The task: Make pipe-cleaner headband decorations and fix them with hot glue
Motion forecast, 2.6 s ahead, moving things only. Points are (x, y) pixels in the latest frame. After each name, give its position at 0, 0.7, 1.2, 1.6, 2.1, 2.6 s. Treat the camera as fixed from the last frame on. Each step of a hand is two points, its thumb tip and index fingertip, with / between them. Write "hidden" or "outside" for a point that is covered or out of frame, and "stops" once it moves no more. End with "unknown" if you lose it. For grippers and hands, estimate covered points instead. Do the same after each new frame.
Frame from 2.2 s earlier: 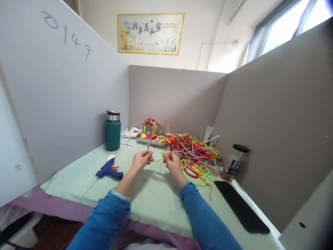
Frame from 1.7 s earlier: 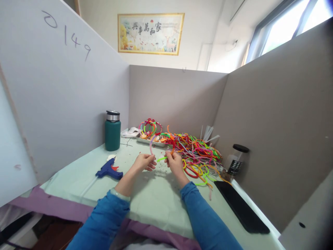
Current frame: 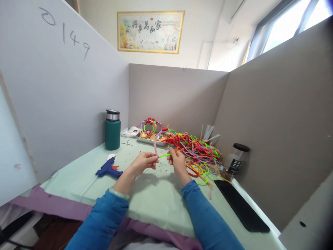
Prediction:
multicolored pipe-cleaner headband: (164, 132) (163, 134) (160, 147) (159, 144) stops
left hand: (160, 158)/(158, 159) (156, 158)/(154, 162) (154, 150)/(153, 154) (151, 153)/(151, 154) (150, 156)/(151, 157) (152, 160)/(153, 164)
right hand: (171, 148)/(169, 153) (167, 149)/(166, 155) (165, 153)/(165, 156) (168, 153)/(167, 159) (169, 155)/(168, 158) (169, 156)/(168, 159)

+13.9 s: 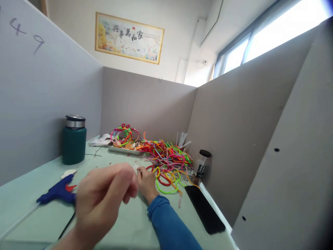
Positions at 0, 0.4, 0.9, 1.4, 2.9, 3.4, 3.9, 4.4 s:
left hand: (131, 170)/(134, 191) (152, 167)/(144, 176) (152, 164)/(147, 169) (152, 144)/(152, 145) (147, 141)/(147, 141) (150, 154)/(149, 147) (158, 166)/(158, 163) (158, 180)/(156, 183)
right hand: (140, 171)/(137, 171) (160, 165)/(157, 164) (167, 158)/(173, 154) unknown

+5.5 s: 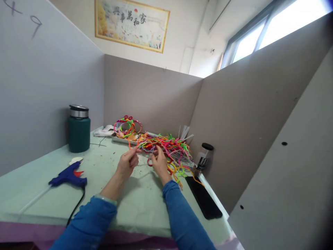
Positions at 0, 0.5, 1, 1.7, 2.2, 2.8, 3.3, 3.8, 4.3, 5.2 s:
thin bare wire headband: (142, 176) (135, 178) (138, 174) (126, 155) hidden hidden (114, 149) (118, 150) (121, 151) (122, 154)
left hand: (136, 148)/(141, 152) (126, 145)/(130, 149) (128, 149)/(129, 148) (142, 156)/(143, 157) (141, 152)/(142, 154) (144, 155)/(145, 157) (138, 151)/(141, 155) (140, 152)/(143, 155) (141, 153)/(143, 156) (139, 151)/(139, 157)
right hand: (153, 155)/(155, 147) (145, 165)/(141, 159) (149, 157)/(147, 157) (144, 160)/(142, 162) (139, 165)/(138, 168) (142, 162)/(140, 162) (156, 153)/(154, 152) (167, 154)/(167, 152) (164, 151)/(162, 152) (155, 151)/(154, 148)

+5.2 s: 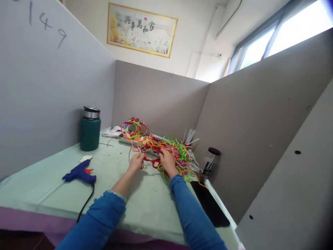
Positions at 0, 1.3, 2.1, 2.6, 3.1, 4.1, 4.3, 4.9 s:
thin bare wire headband: (129, 154) hidden (124, 150) (123, 151) (114, 156) hidden hidden hidden
orange and grey pipe-cleaner bunch: (137, 149) (128, 144) (133, 151) (133, 151) (140, 152) (141, 157) stops
red pipe cleaner: (152, 161) (149, 173) (142, 159) (141, 150) (146, 152) (162, 138) (165, 140) (158, 153)
left hand: (145, 152)/(145, 159) (134, 145)/(135, 148) (140, 149)/(138, 153) (140, 149)/(138, 151) (144, 150)/(143, 151) (152, 162)/(150, 167) (153, 164)/(153, 167) (151, 163)/(150, 164)
right hand: (161, 153)/(160, 150) (165, 157)/(164, 157) (144, 163)/(143, 168) (155, 156)/(153, 152) (154, 163)/(152, 163) (158, 154)/(158, 156) (160, 154)/(160, 156) (164, 153)/(165, 155)

